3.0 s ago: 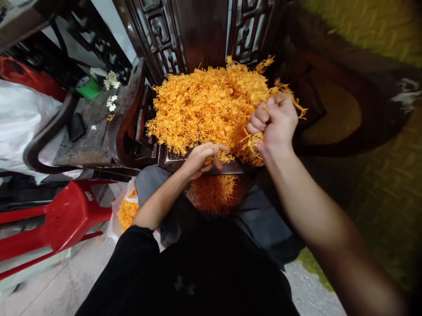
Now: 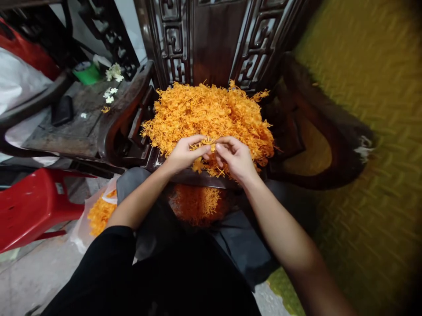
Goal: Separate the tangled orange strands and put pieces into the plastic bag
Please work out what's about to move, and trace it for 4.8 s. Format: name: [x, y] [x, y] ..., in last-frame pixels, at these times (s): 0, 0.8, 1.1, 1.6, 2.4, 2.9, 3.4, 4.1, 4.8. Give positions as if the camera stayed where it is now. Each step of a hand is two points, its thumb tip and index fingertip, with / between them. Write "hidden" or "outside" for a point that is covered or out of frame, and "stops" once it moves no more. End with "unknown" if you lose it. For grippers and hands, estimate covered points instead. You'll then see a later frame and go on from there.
orange plastic sprig: [208, 151] [203, 154] [204, 162] [202, 158] [203, 157] [203, 159] [203, 162] [212, 154] [202, 156]
left hand: [212, 147]/[211, 145] [201, 150]/[199, 146] [203, 154]/[205, 151] [202, 159]/[204, 153] [206, 159]/[204, 149] [210, 158]/[201, 154] [203, 156]/[200, 163] [190, 141]/[193, 145] [196, 142]/[194, 146]
right hand: [216, 144]/[217, 144] [209, 148]/[206, 144] [198, 159]/[202, 163] [204, 156]/[201, 153] [204, 155]/[206, 155] [204, 153]/[206, 156] [204, 152]/[204, 153] [213, 144]/[216, 145] [206, 152]/[215, 154]

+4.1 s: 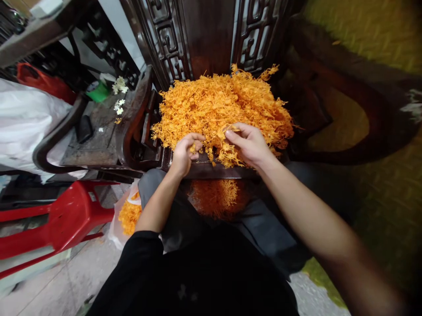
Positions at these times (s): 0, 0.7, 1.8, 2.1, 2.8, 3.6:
orange plastic sprig: [224, 145] [214, 149] [217, 156] [214, 172] [225, 157] [226, 150]
left hand: [199, 136]/[203, 139] [205, 135]/[204, 139] [210, 142]/[209, 141] [167, 114]/[167, 123] [221, 144]/[213, 141] [211, 135]/[215, 147]
right hand: [223, 133]/[226, 135] [217, 143]/[227, 144] [207, 153]/[217, 161] [209, 162]/[223, 167] [225, 136]/[227, 145] [231, 130]/[236, 138]

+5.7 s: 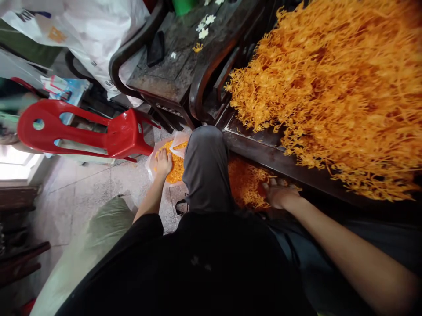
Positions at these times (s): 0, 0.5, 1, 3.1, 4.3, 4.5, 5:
translucent plastic bag of orange pieces: [170, 162] [170, 162] [167, 163] hidden [150, 157] [149, 158] [143, 151]

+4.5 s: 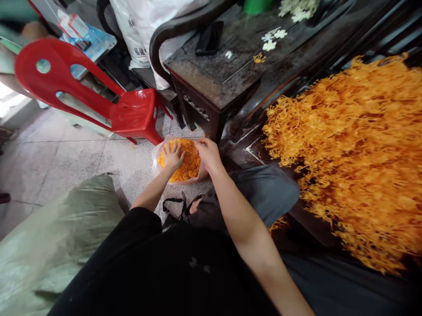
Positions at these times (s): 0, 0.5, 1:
left hand: [184, 151]/[181, 143] [187, 159]/[183, 150] [186, 159]/[183, 149]

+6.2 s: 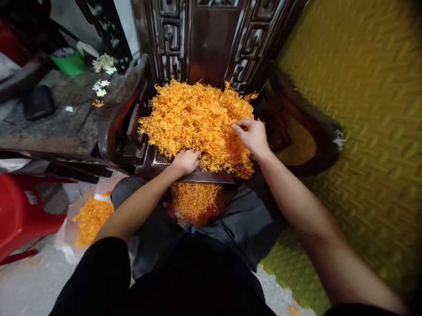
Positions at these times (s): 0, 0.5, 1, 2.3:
orange plastic sprig: [237, 128] [245, 46] hidden hidden
left hand: [198, 160]/[199, 154] [197, 143]/[200, 140] [203, 162]/[198, 157] [198, 155]/[197, 155]
right hand: [234, 125]/[232, 126] [270, 19]/[263, 17] [248, 149]/[248, 144] [265, 100]/[265, 98]

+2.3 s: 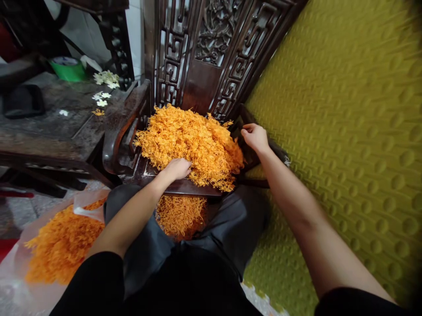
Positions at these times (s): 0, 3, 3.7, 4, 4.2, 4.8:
orange plastic sprig: hidden [194, 149] [170, 128] [168, 129] [180, 135] [192, 146]
left hand: [190, 169]/[188, 169] [178, 147]/[176, 140] [171, 123]/[171, 112] [168, 126]/[169, 115] [174, 135]/[178, 126] [185, 154]/[186, 147]
right hand: [241, 131]/[240, 129] [164, 153]/[157, 155] [224, 183]/[223, 176] unknown

